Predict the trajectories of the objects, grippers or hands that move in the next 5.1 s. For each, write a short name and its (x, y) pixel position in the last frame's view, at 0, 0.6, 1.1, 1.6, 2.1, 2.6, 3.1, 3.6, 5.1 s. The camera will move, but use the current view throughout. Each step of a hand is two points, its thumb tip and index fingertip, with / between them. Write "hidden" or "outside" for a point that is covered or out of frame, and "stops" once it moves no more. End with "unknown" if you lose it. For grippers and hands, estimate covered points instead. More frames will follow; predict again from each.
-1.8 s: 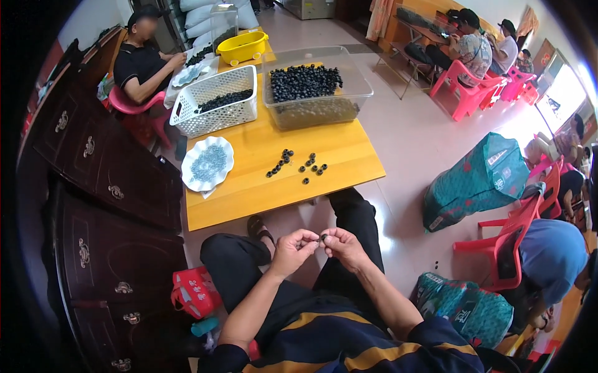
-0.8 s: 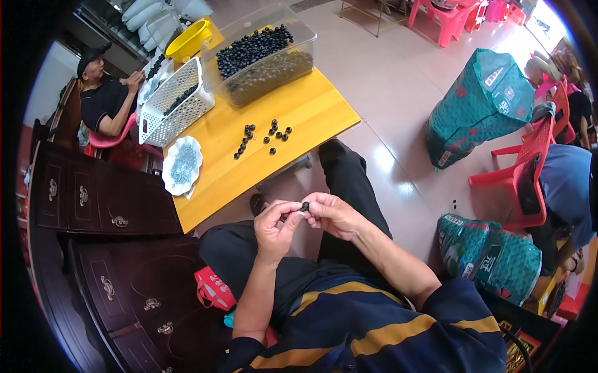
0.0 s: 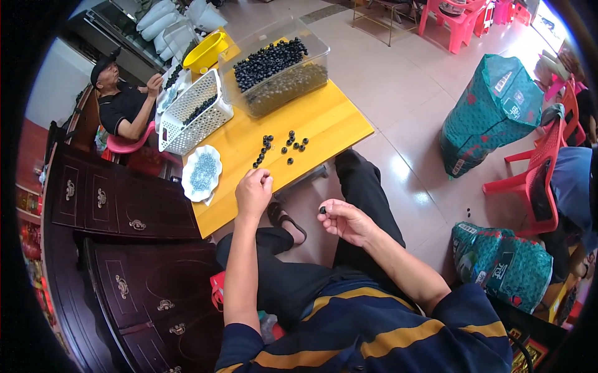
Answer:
left hand: (267, 179)/(266, 174) (314, 216)/(312, 192) (315, 215)/(312, 193) (317, 213)/(310, 189) (315, 218)/(314, 191) (314, 218)/(308, 191) (315, 217)/(309, 190) (317, 215)/(306, 188) (256, 196)/(241, 177)
right hand: (329, 206)/(325, 208) (327, 207)/(322, 208) (325, 208)/(320, 210) (323, 208)/(320, 206) (321, 218)/(320, 212) (322, 214)/(320, 210) stops

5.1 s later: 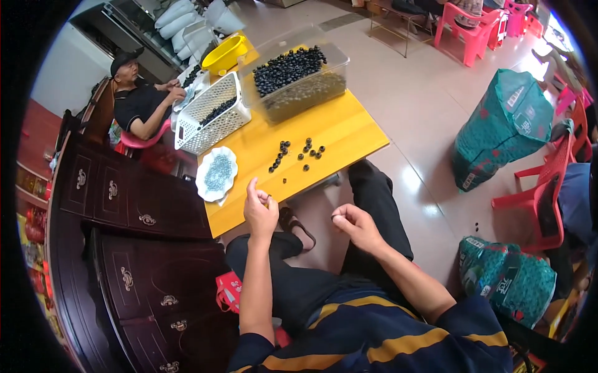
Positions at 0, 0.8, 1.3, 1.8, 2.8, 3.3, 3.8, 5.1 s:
left hand: (270, 199)/(256, 180) (270, 185)/(264, 170) (286, 157)/(285, 150) (290, 154)/(289, 151) (297, 156)/(298, 152) (290, 156)/(288, 155) (328, 213)/(329, 208) (284, 181)/(282, 177)
right hand: (336, 219)/(335, 218) (334, 218)/(335, 220) (337, 218)/(334, 218) (335, 216)/(334, 218) (337, 212)/(336, 215) (338, 211)/(335, 213) (342, 207)/(338, 210) (341, 215)/(334, 217)

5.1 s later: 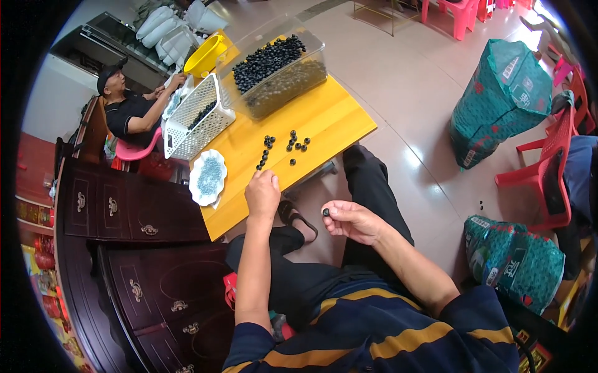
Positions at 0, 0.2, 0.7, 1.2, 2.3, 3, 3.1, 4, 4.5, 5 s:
black plastic ring bead: (326, 213) (325, 212) (327, 209) (323, 214) (317, 227) (330, 239) (330, 238) hidden hidden hidden
left hand: (274, 178)/(272, 175) (275, 180)/(273, 177) (301, 206)/(301, 203) (322, 218)/(318, 214) (322, 235)/(319, 223) (331, 244)/(325, 240) (330, 243)/(324, 240) (184, 143)/(176, 134) (220, 186)/(217, 186) (216, 181)/(215, 182)
right hand: (332, 210)/(326, 212) (332, 209)/(326, 211) (333, 207)/(328, 209) (329, 211)/(323, 212) (322, 224)/(319, 230) (333, 238)/(331, 242) (332, 237)/(332, 241) (325, 221)/(326, 225) stops

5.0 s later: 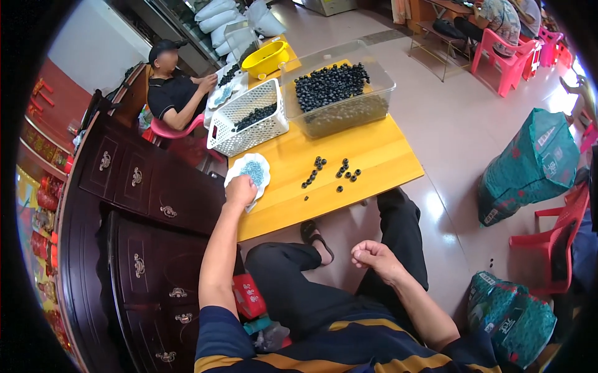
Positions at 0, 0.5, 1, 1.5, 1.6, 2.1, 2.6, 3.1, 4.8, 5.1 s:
black plastic ring bead: (339, 188) (339, 188) (339, 188) (339, 188) (339, 188) (339, 188) (342, 220) (345, 252) (352, 248) (351, 248)
tiny translucent blue piece: hidden hidden (356, 248) (348, 249) (347, 249) (340, 250) (340, 249) (344, 250) (349, 249) hidden
left hand: (252, 185)/(251, 185) (271, 190)/(269, 187) (355, 250)/(355, 247) (353, 257)/(352, 253) (354, 258)/(353, 252) (340, 252)/(340, 249) (340, 251)/(339, 248) (343, 251)/(342, 248) stops
right hand: (356, 252)/(354, 255) (356, 252)/(354, 256) (359, 247)/(353, 252) (360, 250)/(354, 258) (359, 252)/(356, 258) (351, 215)/(355, 213) (346, 188)/(350, 183) (352, 253)/(355, 249) (358, 243)/(353, 242) (355, 244)/(353, 244)

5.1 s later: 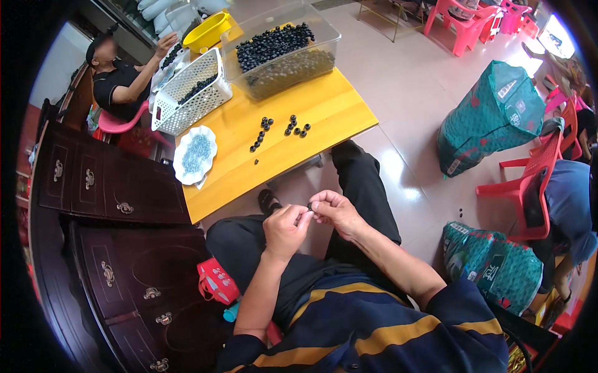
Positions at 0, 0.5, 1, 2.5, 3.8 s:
small black plastic insert: (256, 161) (256, 161) (256, 161) (311, 199) hidden
left hand: (307, 212)/(304, 212) (306, 217)/(302, 217) (253, 163)/(250, 156) (310, 202)/(310, 196) (308, 209)/(307, 204)
right hand: (315, 203)/(313, 202) (315, 210)/(310, 209) (324, 195)/(316, 194) (321, 198)/(314, 194) (317, 201)/(311, 199)

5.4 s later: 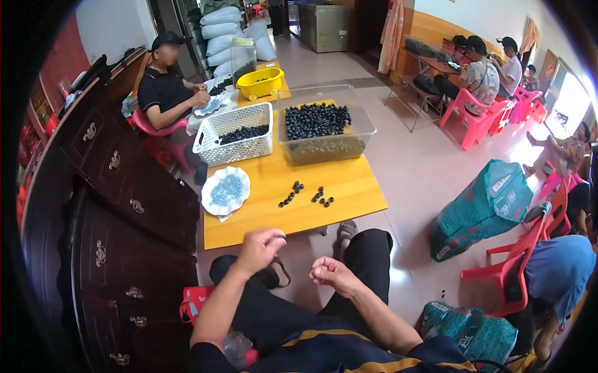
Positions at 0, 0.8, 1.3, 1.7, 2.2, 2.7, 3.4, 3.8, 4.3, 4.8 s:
handful of black beads: hidden hidden hidden hidden hidden hidden hidden (320, 128) (311, 125) (295, 108)
left hand: (282, 241)/(282, 240) (220, 124)/(222, 119) (310, 118)/(314, 120) (320, 150)/(323, 152) (340, 133)/(340, 131) (353, 142)/(344, 149) (343, 154)/(340, 158) (334, 119)/(329, 125) (323, 116)/(322, 123) (301, 93)/(304, 100)
right hand: (316, 270)/(315, 268) (324, 152)/(324, 139) (334, 148)/(330, 137) (331, 157)/(329, 140) (326, 160)/(325, 142) (325, 158)/(323, 141) (323, 159)/(323, 142) (324, 158)/(325, 139) (326, 158)/(326, 140) (327, 156)/(327, 147)

